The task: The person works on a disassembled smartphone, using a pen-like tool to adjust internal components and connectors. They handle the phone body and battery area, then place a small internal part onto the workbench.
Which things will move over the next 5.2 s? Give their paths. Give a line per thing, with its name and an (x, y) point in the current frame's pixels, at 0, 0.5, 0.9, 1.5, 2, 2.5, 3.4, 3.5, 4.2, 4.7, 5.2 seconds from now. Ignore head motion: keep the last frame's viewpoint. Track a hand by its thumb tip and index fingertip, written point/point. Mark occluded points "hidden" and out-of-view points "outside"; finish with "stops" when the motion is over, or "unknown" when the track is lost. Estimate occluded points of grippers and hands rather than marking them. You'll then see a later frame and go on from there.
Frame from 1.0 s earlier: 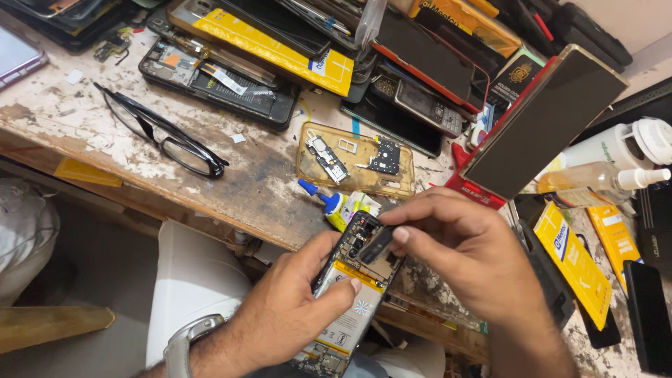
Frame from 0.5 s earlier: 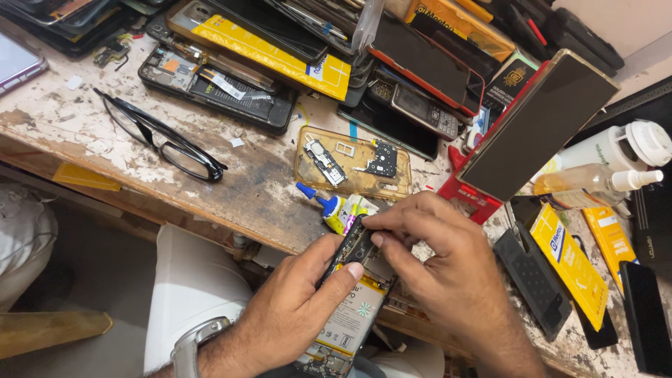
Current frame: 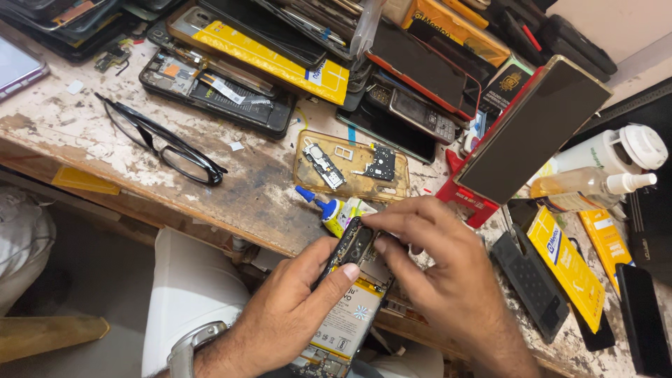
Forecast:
opened smartphone with exposed battery: (348, 305) (352, 309) (355, 297) (357, 294) (355, 294) (354, 298) (357, 299) (357, 299) (357, 304) (351, 313) (307, 293)
black oblong camera lens cover: (359, 245) (367, 261) (388, 241) (366, 242) (355, 238) (353, 241) (359, 243) (358, 243) (358, 246) (353, 262) (302, 238)
left hand: (351, 270)/(355, 255) (363, 291)/(363, 262) (358, 290)/(364, 252) (357, 288)/(358, 241) (347, 266)/(360, 244) (347, 268)/(362, 250) (346, 264)/(365, 260) (347, 265)/(362, 263) (352, 269)/(365, 262) (343, 283)/(348, 273) (294, 262)/(314, 252)
right hand: (381, 249)/(369, 220) (387, 268)/(381, 247) (405, 255)/(406, 214) (371, 268)/(372, 218) (368, 263)/(374, 215) (364, 265)/(374, 223) (363, 277)/(378, 226) (362, 278)/(377, 226) (373, 271)/(388, 225) (371, 246)/(365, 240) (391, 185)/(392, 148)

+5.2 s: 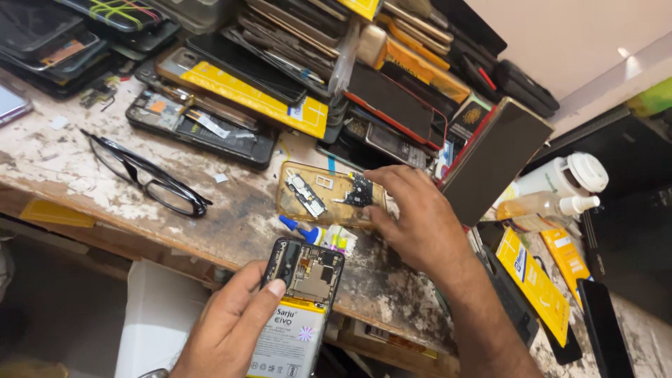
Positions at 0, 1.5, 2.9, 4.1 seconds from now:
opened smartphone with exposed battery: (292, 320) (287, 330) (296, 331) (300, 333)
black oblong camera lens cover: (287, 265) (280, 269) (293, 270) (299, 275)
black motherboard cover plate: (359, 190) (363, 198) (320, 282) (326, 282)
left hand: (279, 289)/(298, 278) (292, 300)/(297, 273) (306, 315)/(306, 278) (308, 313)/(310, 275)
right hand: (370, 211)/(371, 176) (371, 216)/(363, 183) (342, 316)/(327, 284) (343, 317)/(326, 289)

